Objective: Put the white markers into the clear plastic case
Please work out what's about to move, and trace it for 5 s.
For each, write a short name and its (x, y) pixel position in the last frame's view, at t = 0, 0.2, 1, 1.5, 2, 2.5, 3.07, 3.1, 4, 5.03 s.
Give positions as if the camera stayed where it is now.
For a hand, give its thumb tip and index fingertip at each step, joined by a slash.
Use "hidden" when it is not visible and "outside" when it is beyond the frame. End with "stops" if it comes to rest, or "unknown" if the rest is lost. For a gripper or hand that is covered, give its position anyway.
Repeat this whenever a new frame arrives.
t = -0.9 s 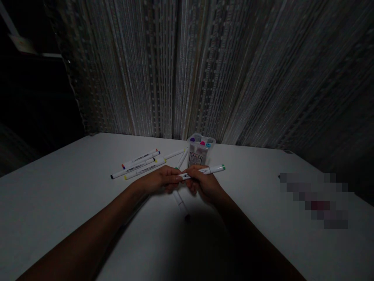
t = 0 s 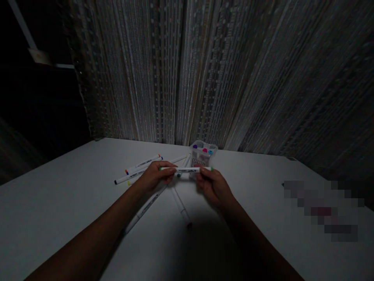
white marker with green ends: (187, 169) (200, 181) (202, 183) (206, 180) (214, 177) (214, 175) (204, 176) (203, 176) (198, 180) (197, 181)
left hand: (178, 171)/(178, 172) (187, 184)/(183, 190) (186, 190)/(186, 191) (196, 187)/(197, 193) (192, 182)/(192, 185) (183, 170)/(187, 182) (191, 176)/(188, 183) (191, 176)/(187, 183) (186, 168)/(187, 191) (183, 167)/(185, 190)
right hand: (195, 170)/(193, 172) (189, 174)/(189, 179) (184, 180)/(188, 185) (191, 177)/(196, 181) (197, 171)/(201, 178) (201, 169)/(204, 174) (193, 174)/(191, 179) (194, 173)/(191, 178) (185, 177)/(187, 183) (183, 177)/(186, 185)

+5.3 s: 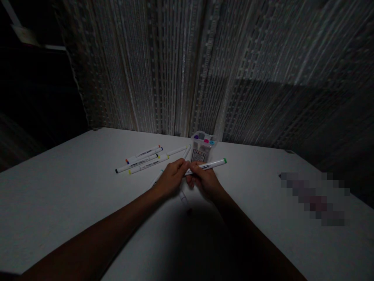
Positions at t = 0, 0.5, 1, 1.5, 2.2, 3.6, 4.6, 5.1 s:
white marker with green ends: (202, 168) (201, 164) (201, 165) (199, 164) (188, 169) (199, 174) (189, 161) (201, 170)
left hand: (190, 160)/(187, 174) (195, 172)/(194, 179) (194, 172)/(192, 178) (194, 171)/(192, 178) (182, 161)/(180, 161) (189, 169)/(193, 169) (184, 166)/(181, 170) (193, 177)/(194, 180)
right hand: (189, 163)/(189, 171) (190, 161)/(193, 169) (190, 162)/(193, 169) (189, 162)/(191, 170) (186, 170)/(185, 171) (185, 173)/(184, 169) (194, 159)/(199, 155) (187, 165)/(192, 170)

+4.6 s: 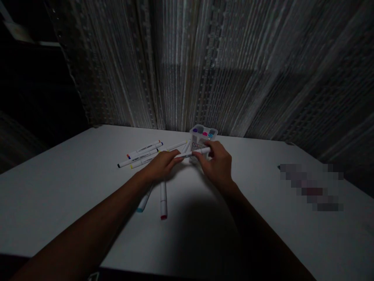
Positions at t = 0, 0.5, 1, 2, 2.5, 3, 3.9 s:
white marker with green ends: (188, 155) (200, 162) (204, 159) (211, 158) (212, 158) (213, 158) (205, 159)
left hand: (183, 159)/(180, 163) (192, 169)/(194, 173) (193, 168)/(195, 168) (185, 163)/(188, 157) (183, 163)/(186, 158) (182, 162)/(185, 159) (184, 159)/(188, 160)
right hand: (193, 152)/(198, 149) (186, 158)/(191, 163) (190, 155)/(196, 160) (200, 153)/(203, 156) (201, 155)/(202, 157) (202, 153)/(204, 157) (193, 157)/(195, 159)

